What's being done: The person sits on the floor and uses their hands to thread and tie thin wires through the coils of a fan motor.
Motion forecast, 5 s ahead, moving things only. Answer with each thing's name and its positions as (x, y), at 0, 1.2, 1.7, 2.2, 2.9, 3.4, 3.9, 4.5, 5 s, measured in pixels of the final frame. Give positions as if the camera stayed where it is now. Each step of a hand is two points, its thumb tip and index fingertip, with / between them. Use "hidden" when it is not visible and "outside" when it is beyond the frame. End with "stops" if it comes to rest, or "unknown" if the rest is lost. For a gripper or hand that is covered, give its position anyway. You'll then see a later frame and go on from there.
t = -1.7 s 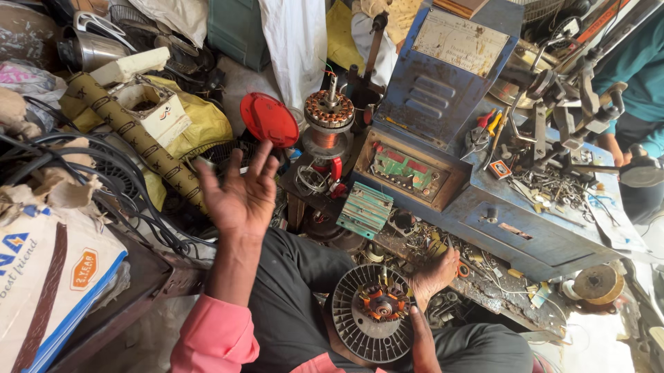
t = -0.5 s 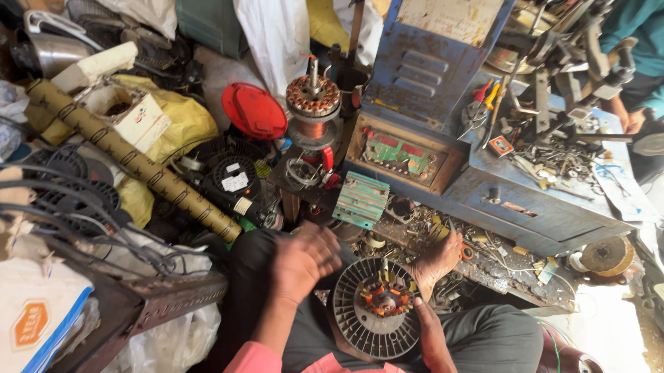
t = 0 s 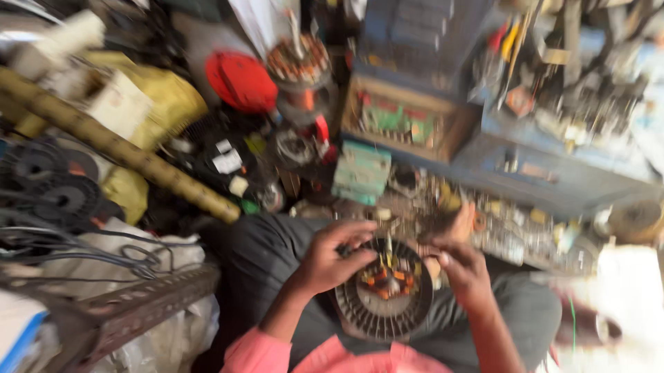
fan motor with copper coils on round ribbed base: (385, 287) (388, 256) (385, 266) (391, 253) (380, 267) (387, 258) (392, 248) (390, 254) (387, 257)
left hand: (362, 250)/(366, 226) (389, 245)/(389, 241) (403, 235)/(395, 226) (398, 235)/(399, 230) (396, 229)/(387, 220) (399, 228)/(398, 222) (404, 243)/(406, 238) (403, 247)/(404, 239) (400, 263)/(397, 257)
right hand: (438, 259)/(433, 244) (408, 288)/(412, 284) (412, 226)/(420, 222) (410, 232)/(409, 223) (423, 238)/(426, 226) (418, 213)/(421, 210) (415, 228)/(413, 221) (417, 227)/(421, 226) (421, 241)/(420, 236)

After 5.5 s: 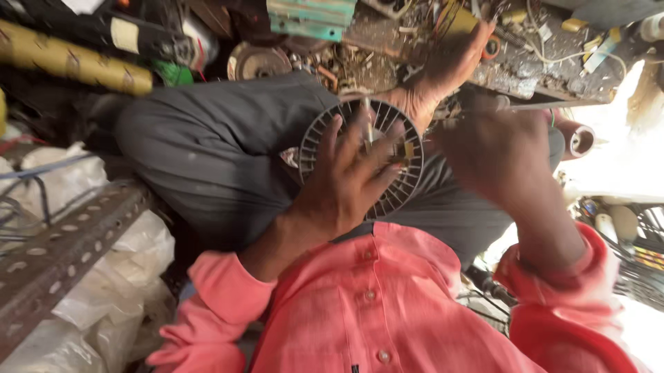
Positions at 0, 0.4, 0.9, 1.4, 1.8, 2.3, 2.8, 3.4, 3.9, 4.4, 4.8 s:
fan motor with copper coils on round ribbed base: (363, 159) (367, 162) (369, 178) (366, 175) (361, 166) (363, 180) (371, 172) (364, 172) (369, 163) (361, 169) (363, 183)
left hand: (382, 174)/(390, 157) (376, 137)/(375, 128) (394, 188)/(390, 173) (386, 177)/(386, 168) (373, 144)/(369, 136) (381, 122)/(368, 115) (393, 113)/(387, 109) (387, 128)/(388, 122) (394, 177)/(392, 168) (358, 114)/(362, 103) (367, 205)/(376, 180)
right hand: (421, 160)/(421, 153) (411, 186)/(409, 182) (396, 130)/(400, 126) (423, 161)/(423, 156) (406, 188)/(404, 180) (407, 138)/(407, 137) (413, 90)/(420, 87) (403, 91)/(411, 86) (426, 135)/(431, 130) (396, 202)/(400, 197) (400, 149)/(395, 143)

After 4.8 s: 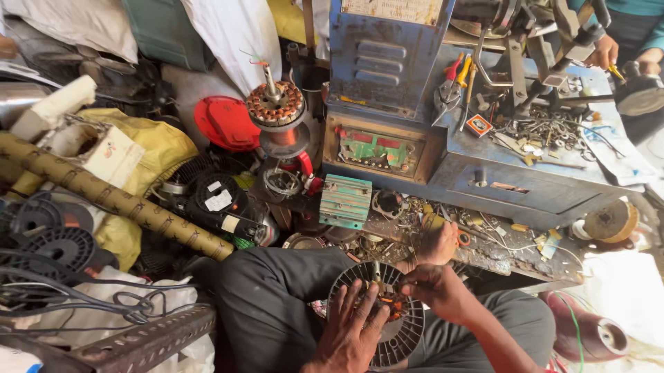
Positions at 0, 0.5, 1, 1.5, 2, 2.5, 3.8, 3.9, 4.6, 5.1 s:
fan motor with copper coils on round ribbed base: (378, 310) (377, 316) (387, 316) (385, 312) (380, 315) (379, 304) (401, 304) (410, 310) (376, 315) (382, 315)
left hand: (381, 329)/(387, 307) (407, 310)/(403, 305) (388, 300)/(386, 288) (385, 290)/(383, 286) (401, 276)/(386, 273) (397, 317)/(393, 303) (393, 315)/(397, 303) (380, 304)/(384, 295) (346, 291)/(343, 279) (349, 291)/(349, 283)
right hand: (405, 288)/(401, 283) (398, 275)/(397, 269) (397, 278)/(399, 272) (407, 274)/(399, 265) (406, 266)/(405, 262) (426, 298)/(427, 293) (423, 272)/(427, 267) (436, 275)/(442, 268) (484, 310)/(510, 288) (487, 293)/(520, 259)

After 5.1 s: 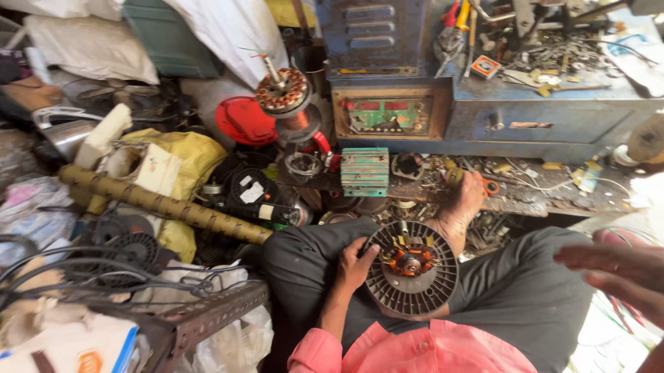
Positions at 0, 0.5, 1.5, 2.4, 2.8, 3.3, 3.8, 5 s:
right hand: (507, 226)/(536, 188) (501, 243)/(550, 193) (448, 267)/(459, 228) (447, 269)/(459, 229) (446, 269)/(458, 227) (447, 268)/(460, 227) (447, 269)/(460, 227) (447, 260)/(460, 225)

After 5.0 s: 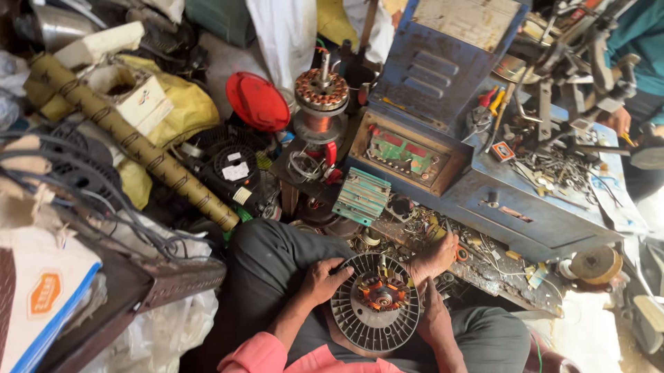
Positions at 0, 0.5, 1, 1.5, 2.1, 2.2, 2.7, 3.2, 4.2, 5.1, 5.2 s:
fan motor with copper coils on round ribbed base: (378, 300) (377, 300) (375, 295) (379, 299) (376, 301) (375, 301) (371, 300) (370, 299) (390, 301) (399, 281) (390, 291)
left hand: (351, 269)/(349, 263) (351, 269)/(351, 263) (350, 265)/(350, 261) (354, 269)/(355, 266) (351, 268)/(351, 265) (351, 268)/(351, 265) (350, 267)/(351, 263) (349, 267)/(352, 263) (397, 279)/(398, 271) (401, 265)/(401, 261) (406, 267)/(395, 262)
right hand: (409, 305)/(432, 276) (411, 303)/(429, 279) (456, 266)/(461, 271) (564, 292)/(641, 278) (463, 295)/(482, 257) (442, 296)/(452, 270) (418, 315)/(418, 304) (417, 315)/(419, 304) (416, 280)/(408, 270) (411, 269)/(409, 265) (412, 259)/(412, 253)

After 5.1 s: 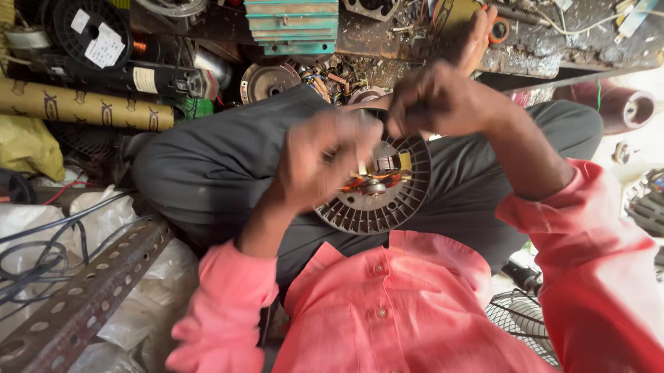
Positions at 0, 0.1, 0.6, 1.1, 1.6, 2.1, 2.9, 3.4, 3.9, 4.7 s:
fan motor with copper coils on round ribbed base: (372, 175) (369, 177) (369, 175) (357, 163) (353, 178) (357, 168) (354, 168) (347, 162) (353, 175) (354, 171)
left hand: (370, 148)/(369, 139) (384, 133)/(367, 129) (387, 186)/(380, 180) (367, 159)/(362, 127) (390, 150)/(383, 125) (380, 192)/(389, 178) (375, 178)/(366, 161) (369, 155)/(355, 120) (361, 132)/(361, 124) (387, 183)/(372, 174)
right hand: (392, 133)/(389, 126) (391, 115)/(390, 105) (400, 136)/(401, 123) (414, 181)/(416, 176) (421, 103)/(431, 90) (479, 202)/(472, 198) (411, 146)/(413, 137) (422, 191)/(424, 185) (410, 182)/(398, 175) (415, 143)/(415, 129)

